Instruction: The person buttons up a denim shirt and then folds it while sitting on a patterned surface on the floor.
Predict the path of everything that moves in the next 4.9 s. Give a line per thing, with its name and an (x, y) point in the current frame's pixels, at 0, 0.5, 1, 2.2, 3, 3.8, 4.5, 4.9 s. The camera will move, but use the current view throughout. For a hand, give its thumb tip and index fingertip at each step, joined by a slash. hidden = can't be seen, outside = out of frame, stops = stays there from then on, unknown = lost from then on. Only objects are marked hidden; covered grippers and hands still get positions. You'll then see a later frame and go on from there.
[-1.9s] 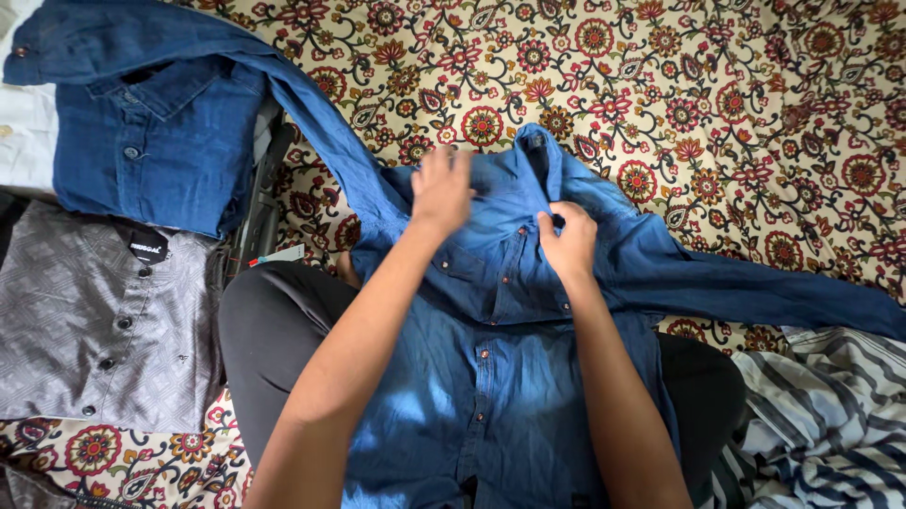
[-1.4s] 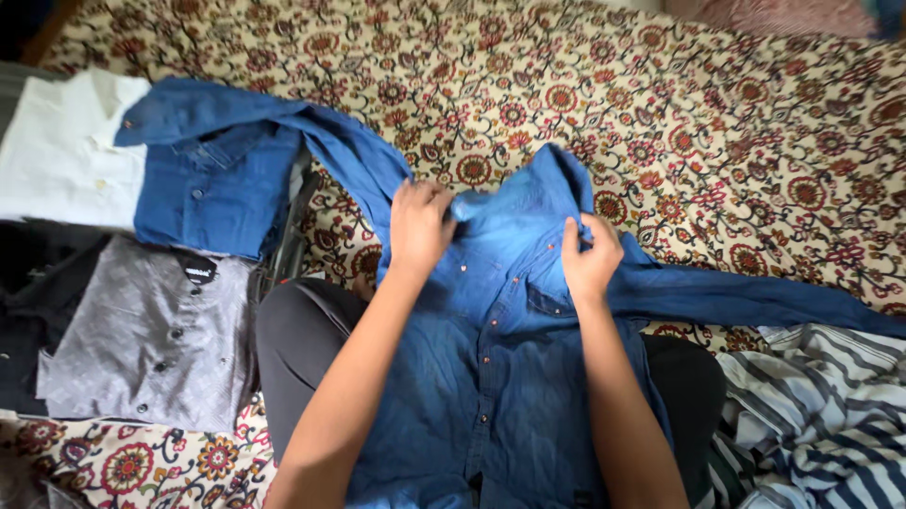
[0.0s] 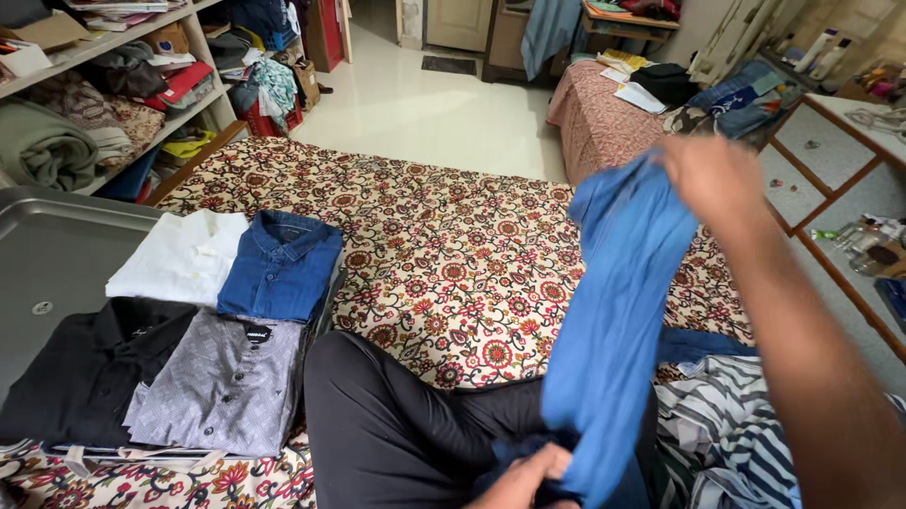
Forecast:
blue denim shirt: (612, 318) (621, 288) (632, 252) (530, 288) (512, 307) (505, 316) (512, 350) (501, 323)
left hand: (569, 501)/(569, 464) (549, 292)/(519, 239) (524, 203)/(530, 202) (582, 207)/(580, 188) (430, 344)/(434, 344) (424, 302)/(419, 287) unknown

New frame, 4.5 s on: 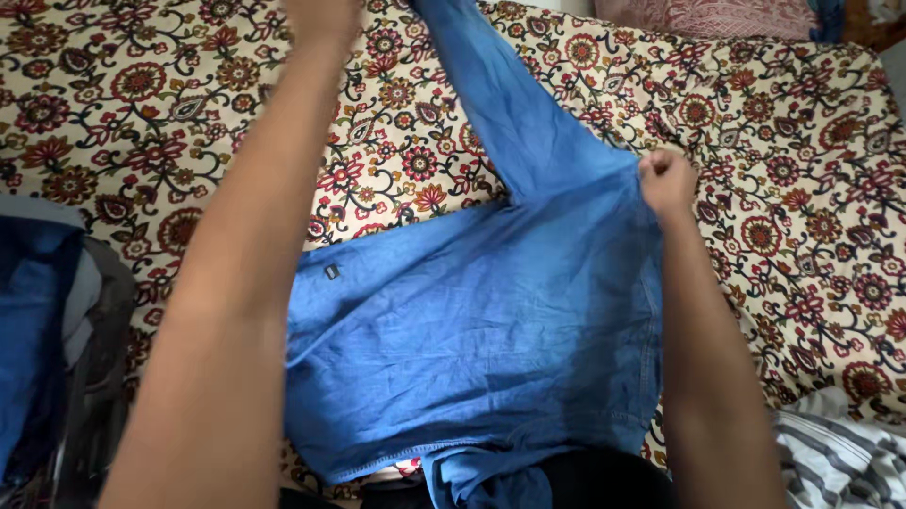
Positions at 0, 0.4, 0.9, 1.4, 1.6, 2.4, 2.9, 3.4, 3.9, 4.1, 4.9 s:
blue denim shirt: (488, 325) (474, 321) (460, 317) (464, 294) (460, 290) (457, 301) (460, 268) (464, 272) (459, 268) (458, 276) (463, 264)
right hand: (646, 160)/(650, 164) (638, 187)/(637, 188) (656, 188)/(657, 181) (653, 386)/(664, 379) (615, 395)/(630, 392) (652, 345)/(648, 349) (645, 302)/(639, 305) (640, 302)/(635, 302) (617, 297)/(628, 295) (597, 299)/(616, 296) (583, 317)/(605, 301)

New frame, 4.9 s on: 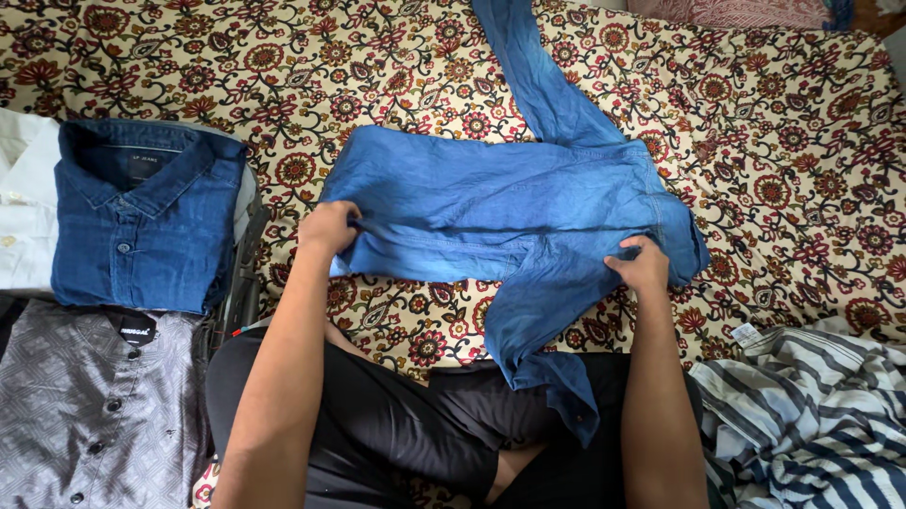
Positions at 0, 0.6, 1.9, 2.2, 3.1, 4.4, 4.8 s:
blue denim shirt: (503, 206) (484, 205) (481, 209) (485, 209) (490, 213) stops
left hand: (358, 238)/(361, 215) (482, 402)/(466, 389) (338, 235)/(323, 226) (337, 228)/(306, 214) (348, 263)/(321, 226) (390, 280)/(406, 226) (363, 246)/(377, 240)
right hand: (606, 261)/(626, 247) (530, 395)/(543, 352) (582, 247)/(589, 238) (602, 227)/(606, 219) (522, 272)/(521, 284) (661, 264)/(651, 275) (651, 270)/(652, 275)

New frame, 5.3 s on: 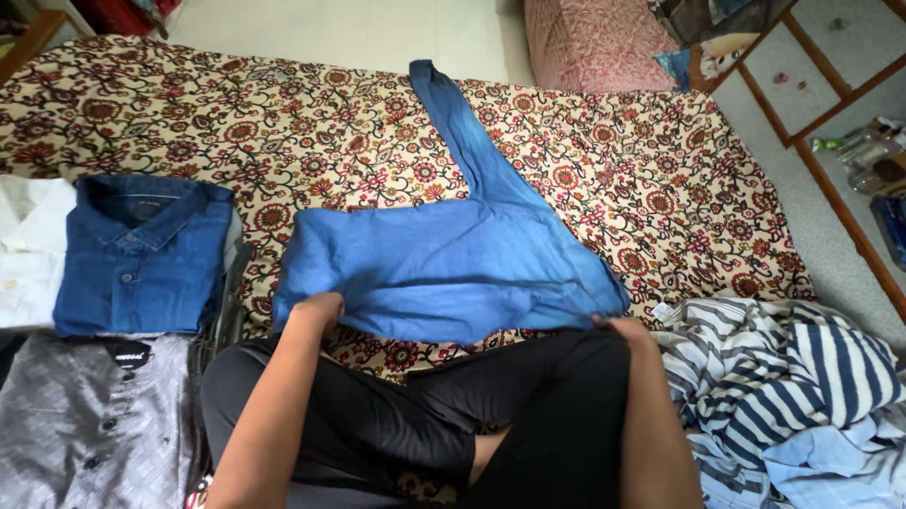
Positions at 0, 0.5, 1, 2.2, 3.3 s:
blue denim shirt: (446, 266) (446, 275) (447, 288) (449, 313) (464, 318)
left hand: (338, 327)/(343, 313) (353, 297)/(343, 281) (327, 232)/(324, 213) (274, 311)/(295, 300) (327, 286)/(315, 278)
right hand: (579, 310)/(589, 307) (588, 289)/(624, 275) (573, 232)/(581, 234) (590, 292)/(594, 285) (538, 256)/(552, 250)

